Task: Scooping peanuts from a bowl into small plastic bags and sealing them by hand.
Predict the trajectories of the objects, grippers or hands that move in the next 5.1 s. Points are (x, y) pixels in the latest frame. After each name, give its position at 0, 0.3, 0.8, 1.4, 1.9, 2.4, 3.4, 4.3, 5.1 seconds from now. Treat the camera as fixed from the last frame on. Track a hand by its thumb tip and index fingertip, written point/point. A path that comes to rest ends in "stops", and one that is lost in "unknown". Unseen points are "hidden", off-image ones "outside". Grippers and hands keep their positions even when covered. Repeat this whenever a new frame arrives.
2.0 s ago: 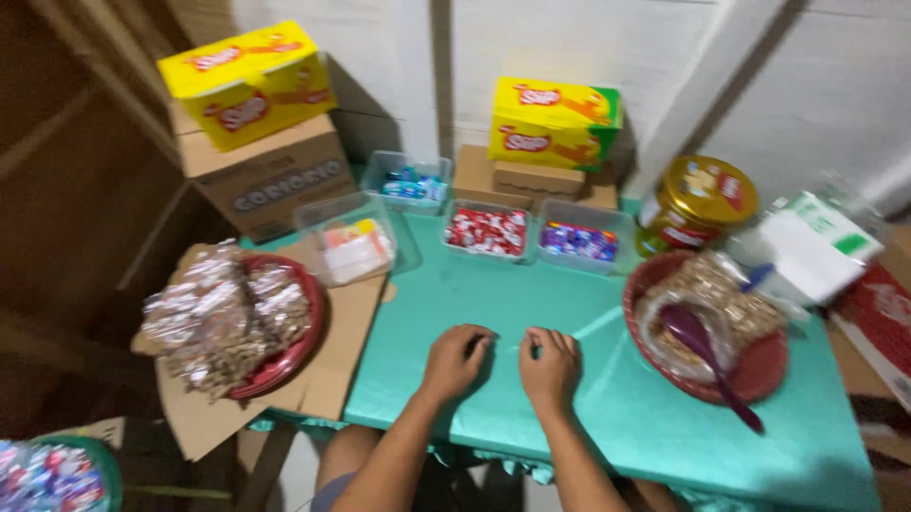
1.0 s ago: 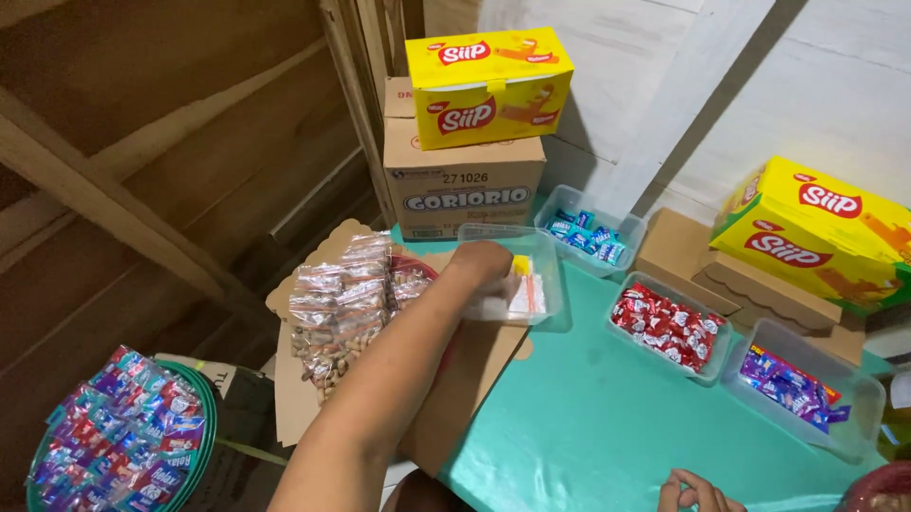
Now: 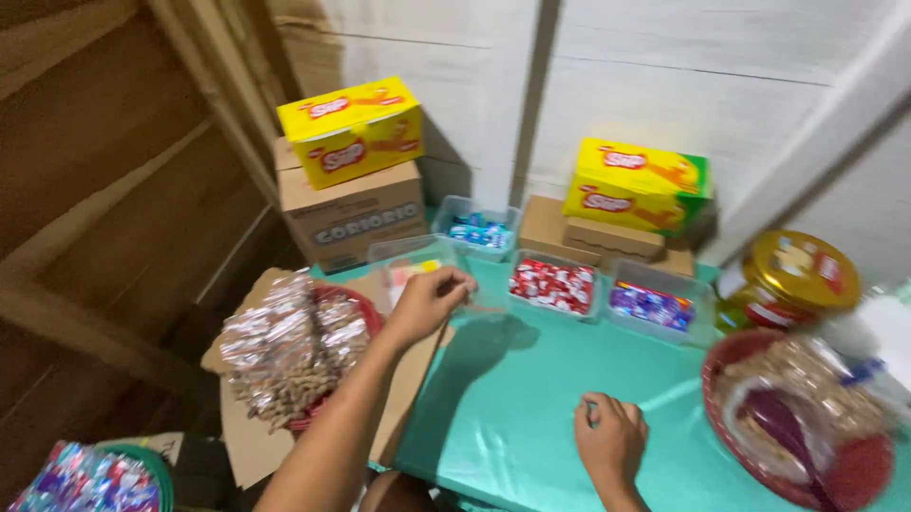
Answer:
small clear plastic zip bag: (480, 300) (556, 382) (572, 405) (578, 406) (575, 400) (580, 405) (571, 398) (571, 417) (567, 416)
left hand: (468, 287)/(473, 289) (535, 362)/(537, 361) (551, 402)/(562, 382) (573, 414)/(577, 414) (556, 396)/(567, 385) (567, 409)/(574, 398) (551, 401)/(557, 378) (549, 392)/(564, 397) (561, 402)/(574, 404)
right hand: (585, 410)/(583, 402) (588, 413)/(584, 404) (592, 410)/(590, 405) (594, 403)/(594, 401) (581, 406)/(589, 406) (573, 414)/(576, 406) (589, 407)/(576, 411) (605, 399)/(591, 410) (587, 404)/(579, 413)

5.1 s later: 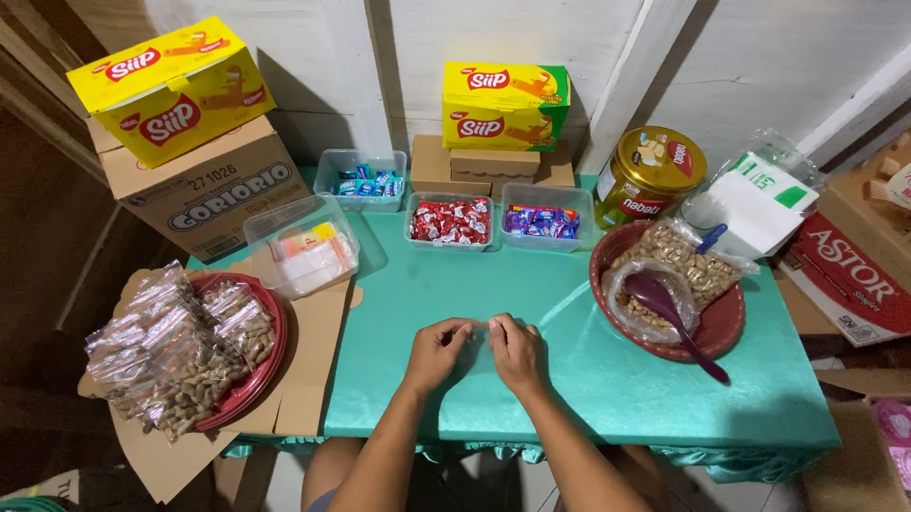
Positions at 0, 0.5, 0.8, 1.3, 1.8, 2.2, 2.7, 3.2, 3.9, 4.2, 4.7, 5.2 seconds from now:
small clear plastic zip bag: (477, 338) (477, 344) (475, 345) (475, 345) (475, 330) (481, 330) (482, 320) (480, 316) (472, 317) (466, 324) (469, 332) (478, 335)
left hand: (467, 327)/(479, 326) (472, 329)/(475, 328) (471, 329)/(473, 330) (473, 336)/(472, 332) (468, 339)/(464, 342) (478, 344)/(474, 345) (477, 337)/(478, 336) (468, 336)/(467, 343) (461, 323)/(459, 317) (446, 318)/(450, 321) (450, 323)/(457, 327) (496, 356)/(468, 304)

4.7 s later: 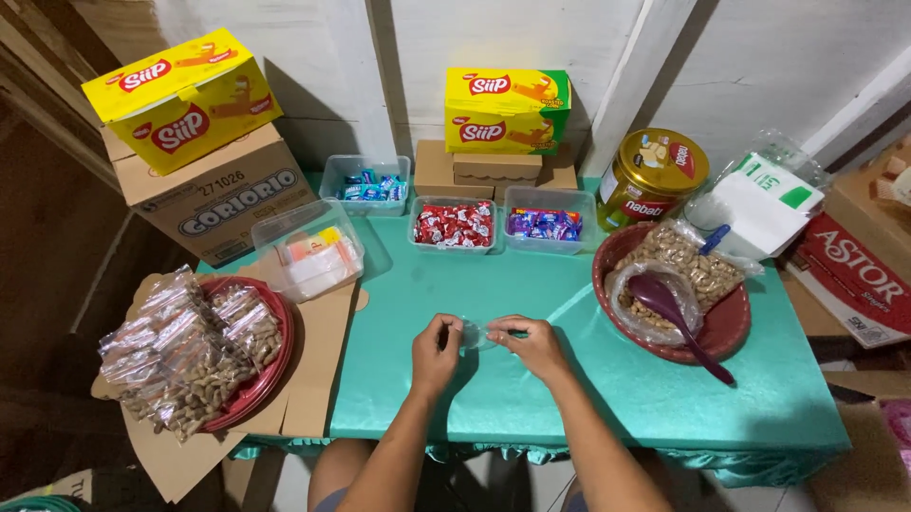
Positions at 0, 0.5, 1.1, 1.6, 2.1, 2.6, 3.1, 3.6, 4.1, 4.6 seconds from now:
left hand: (455, 325)/(462, 329) (500, 357)/(473, 306) (492, 350)/(482, 324) (469, 335)/(452, 316) (471, 329)/(452, 314) (471, 331)/(452, 317) (473, 332)/(456, 317) (476, 332)/(457, 316) (483, 335)/(461, 311) (484, 336)/(463, 312)
right hand: (488, 337)/(489, 329) (485, 336)/(489, 335) (493, 326)/(490, 332) (682, 319)/(699, 303) (703, 340)/(711, 304) (703, 335)/(701, 315) (691, 332)/(692, 311) (697, 328)/(695, 313) (689, 330)/(684, 319) (669, 321)/(668, 308)

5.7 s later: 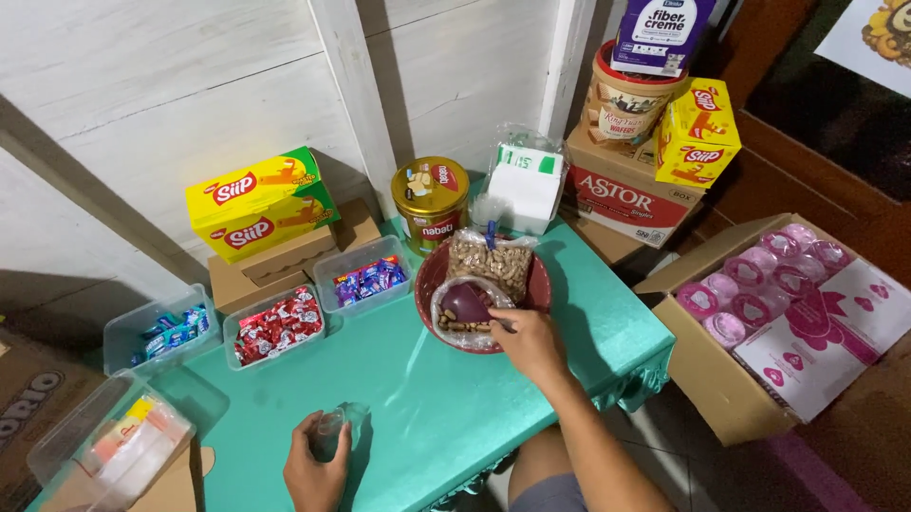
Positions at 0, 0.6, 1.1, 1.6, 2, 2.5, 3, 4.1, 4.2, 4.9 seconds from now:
small clear plastic zip bag: (332, 425) (331, 425) (331, 426) (315, 433) (310, 436) (312, 436) (313, 429) (318, 424) stops
purple plastic spoon: (477, 307) (481, 304) (489, 309) (381, 360) (327, 402) (330, 398) (405, 342) (502, 312) (500, 311) (496, 307)
left hand: (347, 425)/(321, 414) (348, 426)/(320, 413) (344, 428)/(321, 415) (331, 427)/(300, 420) (329, 429)/(294, 417) (329, 431)/(297, 417) (328, 427)/(298, 413) stops
right hand: (491, 324)/(490, 309) (493, 321)/(492, 308) (509, 330)/(505, 320) (412, 371)/(413, 368) (356, 421)/(358, 398) (359, 416)/(359, 397) (433, 362)/(436, 352) (521, 327)/(519, 321) stops

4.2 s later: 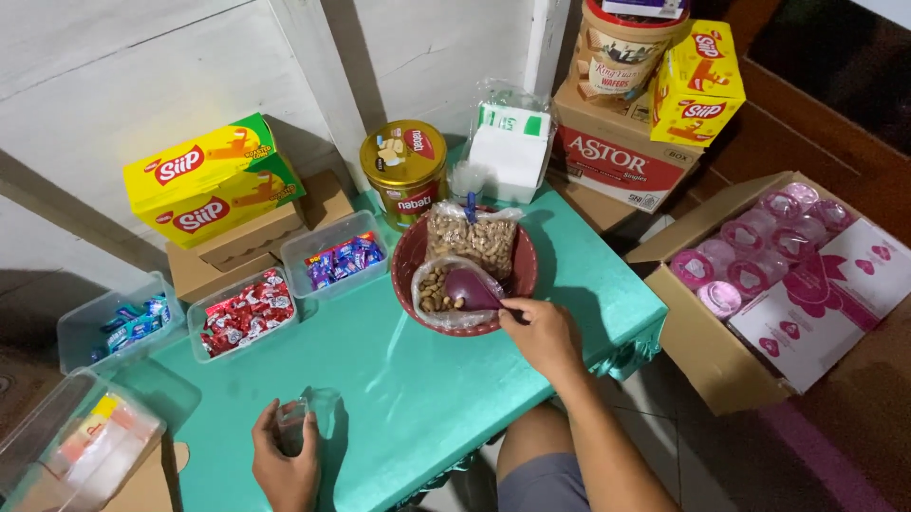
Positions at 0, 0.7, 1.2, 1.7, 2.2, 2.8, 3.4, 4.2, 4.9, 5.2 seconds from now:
purple plastic spoon: (481, 293) (476, 290) (445, 300) (309, 383) (292, 398) (445, 301) (479, 293) (465, 292) (471, 289) (441, 294)
left hand: (309, 417)/(275, 402) (310, 417)/(275, 402) (311, 419)/(286, 410) (302, 429)/(272, 410) (299, 418)/(252, 405) (311, 418)/(267, 399) (299, 418)/(247, 401) (293, 414)/(253, 402) (292, 417)/(261, 401) (302, 420)/(265, 402)
right hand: (499, 314)/(500, 303) (498, 310)/(496, 302) (477, 321)/(477, 310) (341, 397)/(340, 378) (325, 416)/(319, 392) (477, 333)/(480, 313) (495, 320)/(497, 300) (483, 310)/(483, 302) (495, 310)/(494, 301) (473, 316)/(472, 306)

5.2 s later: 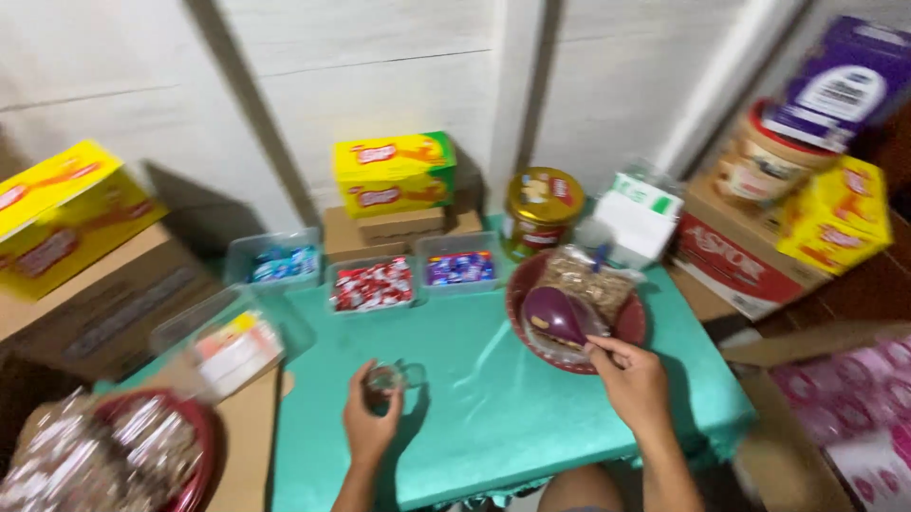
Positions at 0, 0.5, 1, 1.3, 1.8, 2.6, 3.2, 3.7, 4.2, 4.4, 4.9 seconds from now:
purple plastic spoon: (564, 320) (417, 361) (420, 365) (494, 335) (576, 343) (567, 328) (561, 334) (569, 326) (573, 332) (567, 333) (439, 356)
right hand: (591, 348)/(587, 340) (440, 384)/(443, 366) (445, 390)/(445, 370) (516, 364)/(516, 360) (605, 363)/(594, 363) (588, 337)/(584, 349) (585, 342)/(577, 351) (588, 348)/(584, 351) (597, 354)/(594, 361) (594, 359)/(591, 361) (469, 375)/(471, 369)

